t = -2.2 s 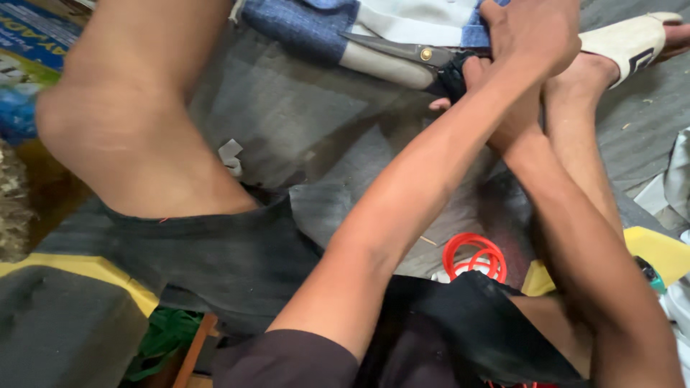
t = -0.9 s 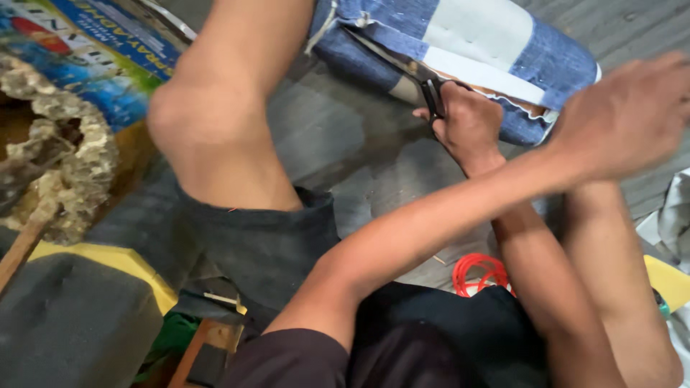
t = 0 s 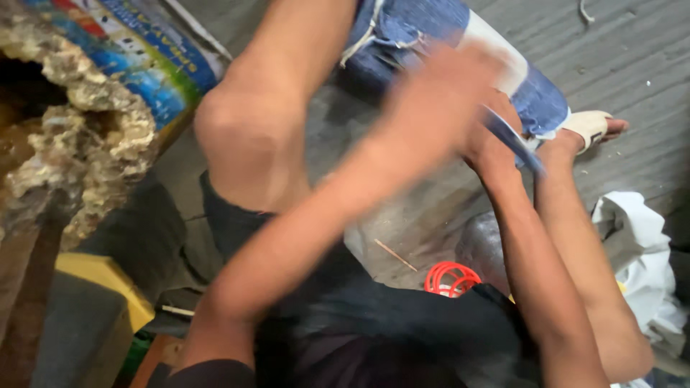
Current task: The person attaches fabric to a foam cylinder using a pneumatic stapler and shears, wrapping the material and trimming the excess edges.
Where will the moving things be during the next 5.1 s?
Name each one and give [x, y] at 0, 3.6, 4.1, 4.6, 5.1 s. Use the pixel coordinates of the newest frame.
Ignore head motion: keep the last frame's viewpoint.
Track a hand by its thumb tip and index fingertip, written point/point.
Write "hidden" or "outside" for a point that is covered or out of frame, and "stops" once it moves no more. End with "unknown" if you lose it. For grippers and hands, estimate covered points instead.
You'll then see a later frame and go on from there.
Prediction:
blue and white fabric-covered cylinder: [469, 65] hidden hidden [454, 109] [451, 108]
large black shears: hidden hidden hidden [634, 229] [565, 136]

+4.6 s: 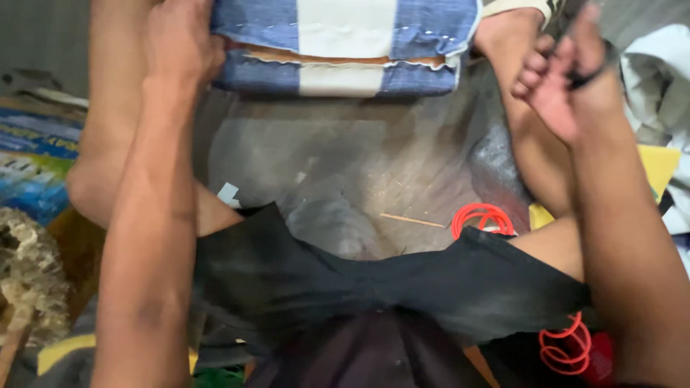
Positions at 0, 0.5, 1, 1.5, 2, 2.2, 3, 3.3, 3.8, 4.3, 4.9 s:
blue and white fabric-covered cylinder: [343, 38] [343, 37] outside outside outside outside outside outside outside outside outside
large black shears: [588, 67] outside [540, 11] outside outside outside outside outside outside outside outside
left hand: [221, 29]/outside [224, 53]/[194, 35] outside outside/[277, 282] outside outside outside outside outside outside outside
right hand: [600, 28]/[559, 63] outside/[483, 5] [496, 38]/[496, 40] outside outside outside outside outside outside outside outside

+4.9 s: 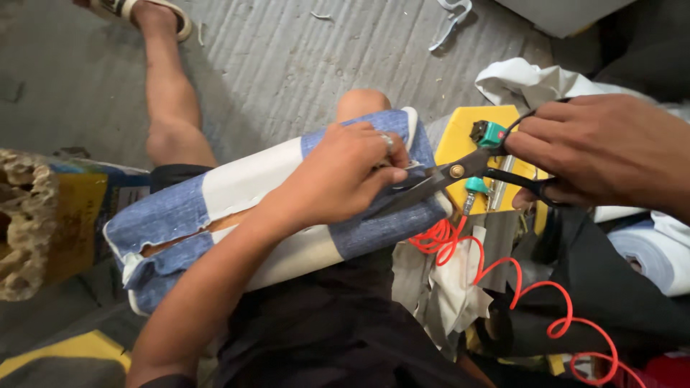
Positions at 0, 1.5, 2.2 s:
blue and white fabric-covered cylinder: [275, 210] [268, 207] [255, 199]
large black shears: [457, 171] [378, 180] [307, 198]
left hand: [400, 175]/[396, 167] [410, 152]/[418, 121] [442, 176]/[429, 182]
right hand: [539, 189]/[516, 149] [480, 193]/[474, 167] [398, 201]/[385, 173]

